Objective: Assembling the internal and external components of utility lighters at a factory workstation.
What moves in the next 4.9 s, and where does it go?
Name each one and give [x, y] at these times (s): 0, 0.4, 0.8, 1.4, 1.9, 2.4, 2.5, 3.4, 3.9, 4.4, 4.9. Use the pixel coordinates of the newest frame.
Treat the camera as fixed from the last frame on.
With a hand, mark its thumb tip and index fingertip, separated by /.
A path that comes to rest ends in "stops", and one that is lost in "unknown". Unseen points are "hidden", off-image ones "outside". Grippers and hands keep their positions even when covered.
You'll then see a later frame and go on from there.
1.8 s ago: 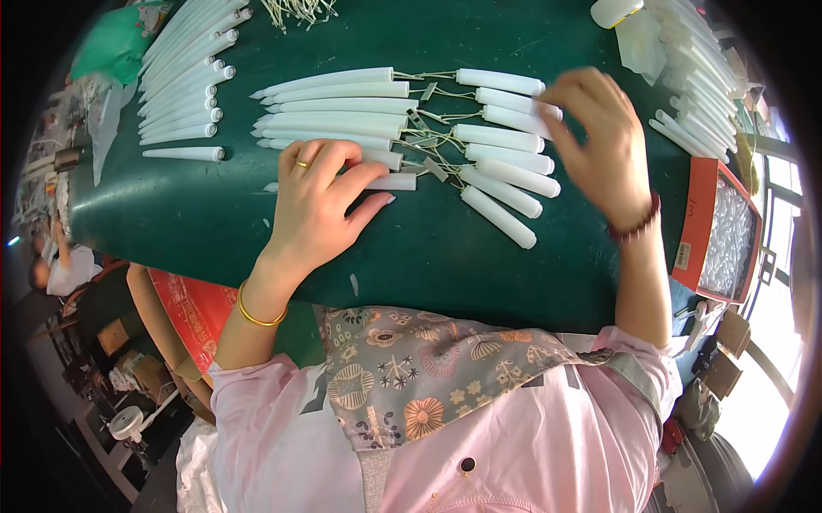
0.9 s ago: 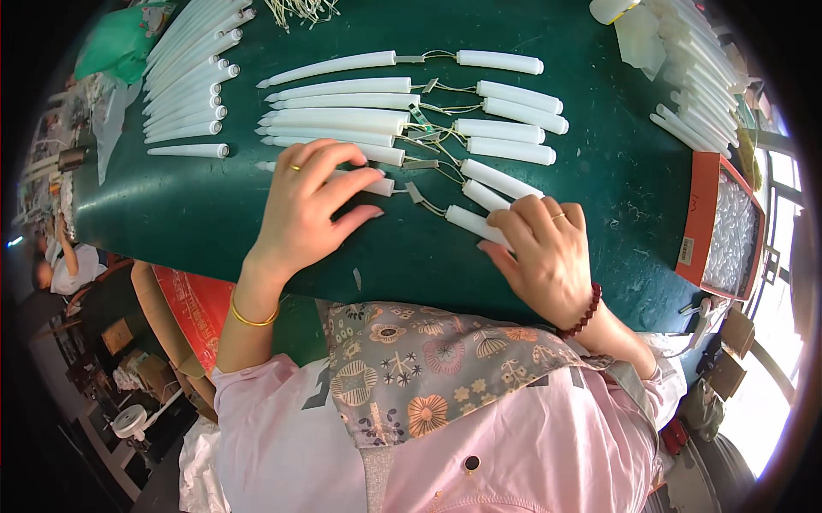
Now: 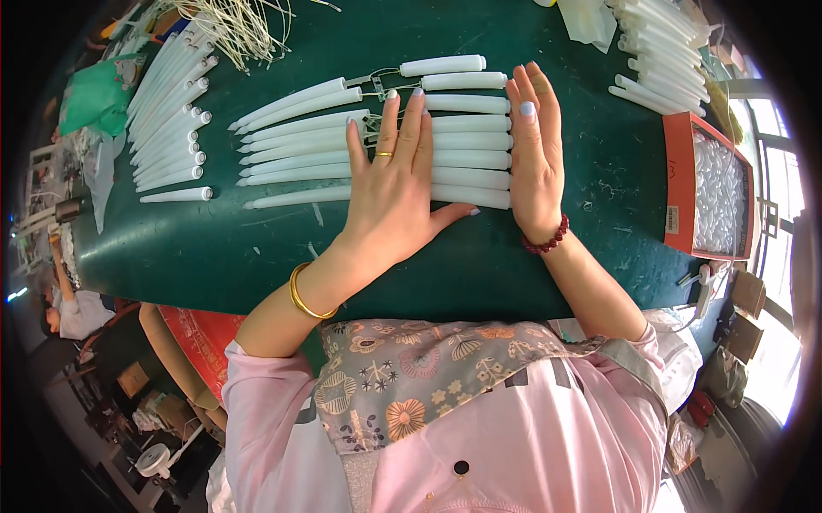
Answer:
white glue bottle with yellow label: outside outside outside outside [484, 41] [486, 36] [481, 34] [442, 40] [439, 51] [435, 51] [431, 51]
white two-part candle-shaped lighter: [340, 194] [359, 193] stops
white two-part candle-shaped lighter: [464, 81] [462, 84] [476, 95] stops
white two-part candle-shaped lighter: [443, 65] [451, 67] [479, 79] [487, 79] hidden hidden hidden [451, 82] stops
left hand: [462, 211]/[421, 115] [427, 68]/[432, 38] [448, 77]/[459, 72] [460, 63]/[468, 59] [493, 77]/[489, 13] [471, 40]/[499, 3] [466, 50]/outside [472, 264]/[485, 226] stops
right hand: [537, 102]/[532, 67] [555, 52]/[541, 26] [548, 54]/[525, 27] outside [537, 46]/[518, 32] [514, 2]/[474, 19] outside/[471, 14] outside/[425, 16] [445, 5]/[429, 19] unknown

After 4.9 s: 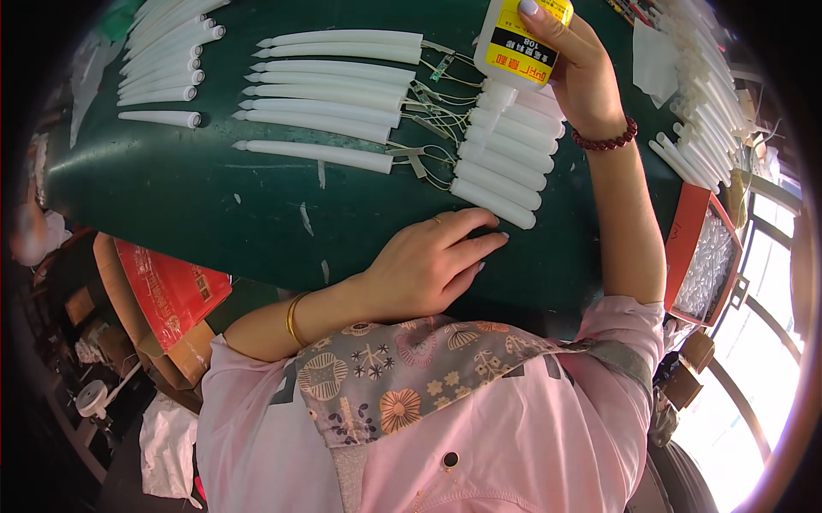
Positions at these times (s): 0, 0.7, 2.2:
white glue bottle with yellow label: [520, 42] [523, 42] [544, 20]
right hand: outside/[502, 7] [538, 1]/outside outside

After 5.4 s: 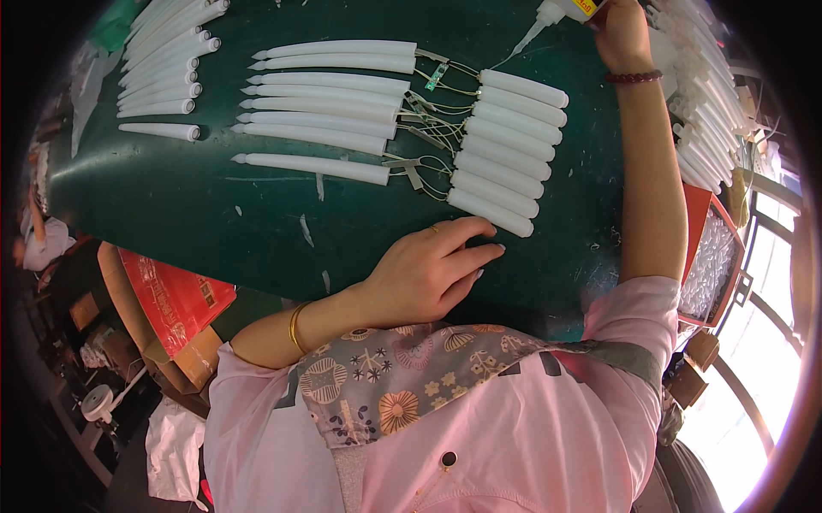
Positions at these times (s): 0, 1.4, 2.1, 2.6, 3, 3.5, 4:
white glue bottle with yellow label: [574, 8] [641, 53] stops
white two-part candle-shaped lighter: [376, 174] [376, 174] [389, 205] [421, 227] [421, 234] [433, 257] [401, 253]
left hand: [471, 272]/[498, 252] [437, 262]/[456, 241] [395, 231]/[407, 186] [414, 236]/[440, 222] [425, 246]/[453, 220] [417, 265]/[440, 241] [428, 269]/[386, 249]
right hand: outside [609, 126]/[583, 115] [480, 262]/[485, 234] [454, 268]/[468, 243] [462, 254]/[470, 246] [452, 276]/[459, 268] [440, 303]/[445, 258]

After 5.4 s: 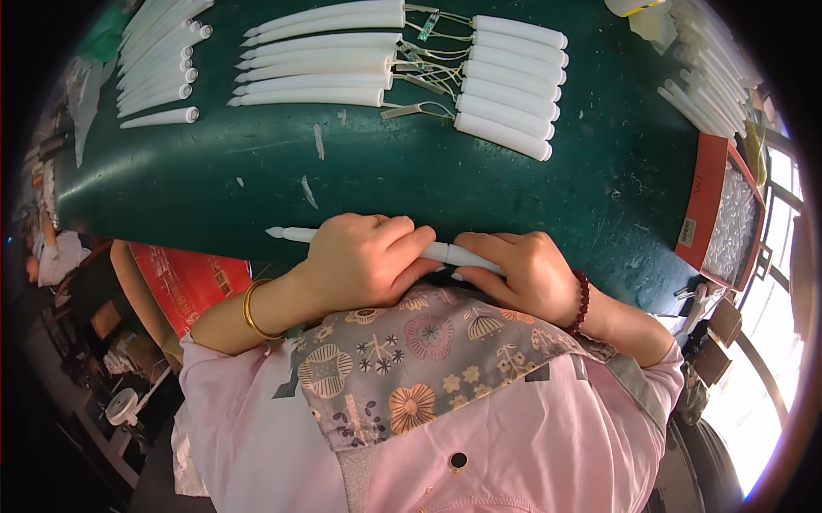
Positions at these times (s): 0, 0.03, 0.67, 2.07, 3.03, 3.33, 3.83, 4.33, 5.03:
white tissue: [652, 27] [652, 27] [652, 27] [647, 19] [662, 130] [681, 125] stops
white two-part candle-shaped lighter: [434, 251] [433, 253] [441, 227] [475, 157] [446, 243] [438, 153] stops
white two-part candle-shaped lighter: [371, 96] [371, 96] [371, 96] [371, 96] [371, 96] [362, 99] [423, 134] [414, 146] [429, 175]
left hand: [425, 263]/[425, 236] [426, 267]/[426, 240] [434, 245]/[435, 220] [447, 181]/[448, 148] [431, 251]/[442, 227] [377, 124]/[379, 101] [407, 152]/[424, 110] [394, 151]/[431, 113] [409, 185]/[444, 150]
right hand: [462, 273]/[457, 240] [462, 277]/[457, 243] [468, 252]/[463, 218] [651, 21]/[659, 16] [673, 107]/[682, 102] [497, 153]/[485, 129] [459, 171]/[468, 129] [467, 177]/[479, 180] [461, 190]/[483, 197]

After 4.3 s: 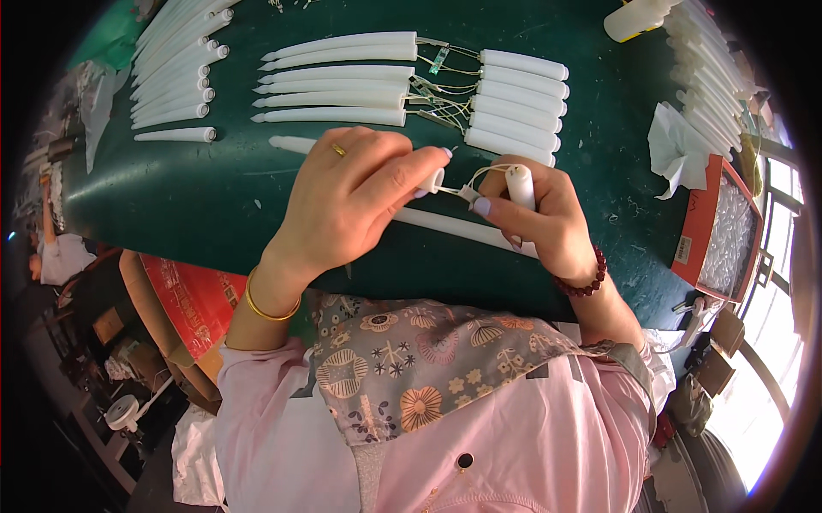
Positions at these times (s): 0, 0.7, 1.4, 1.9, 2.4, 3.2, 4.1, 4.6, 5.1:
white two-part candle-shaped lighter: [429, 180] [442, 206] [453, 223] [419, 203] [414, 198] [421, 198] [448, 269] [457, 278] [442, 217]
left hand: [409, 182]/[445, 150] [422, 213]/[455, 182] [457, 252]/[453, 210] [458, 219]/[403, 200] [458, 214]/[400, 193] [424, 216]/[426, 176] [434, 283]/[450, 251] [440, 289]/[451, 262] [444, 235]/[463, 211]
right hand: [476, 208]/[487, 210] [470, 220]/[490, 226] [463, 239]/[477, 237] [497, 232]/[456, 193] [457, 236]/[450, 188] [485, 235]/[448, 192] [485, 292]/[475, 261] [475, 299]/[477, 270] [527, 165]/[534, 150]

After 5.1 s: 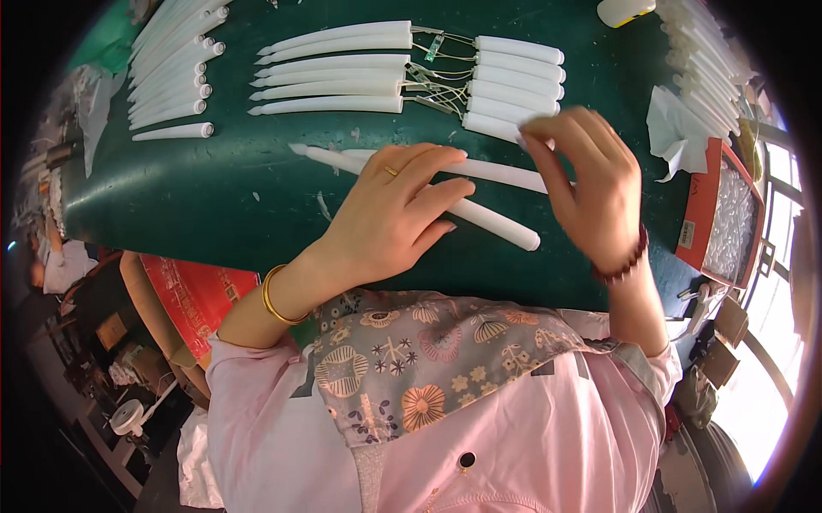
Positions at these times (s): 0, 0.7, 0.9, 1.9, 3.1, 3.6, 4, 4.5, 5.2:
white two-part candle-shaped lighter: [443, 201] [421, 280] stops
white two-part candle-shaped lighter: [498, 128] [491, 143] [494, 138] [413, 117] stops
white two-part candle-shaped lighter: [509, 110] [509, 110] [500, 107] [459, 161] [454, 169] [454, 178] [436, 167] [402, 205] [428, 191]
left hand: [446, 220]/[464, 194] [391, 124]/[387, 104] [394, 120]/[389, 102] [432, 185]/[453, 151] [471, 215]/[421, 169] [467, 210]/[421, 167] [465, 197]/[403, 158] [438, 283]/[382, 176] [440, 205]/[404, 186]
right hand: [528, 145]/[534, 130] [504, 138]/[510, 115] [513, 125]/[514, 101] [491, 151]/[465, 103] [469, 201]/[480, 200] [463, 196]/[474, 197] [468, 198]/[463, 190] [472, 246]/[446, 208] [466, 232]/[440, 200]

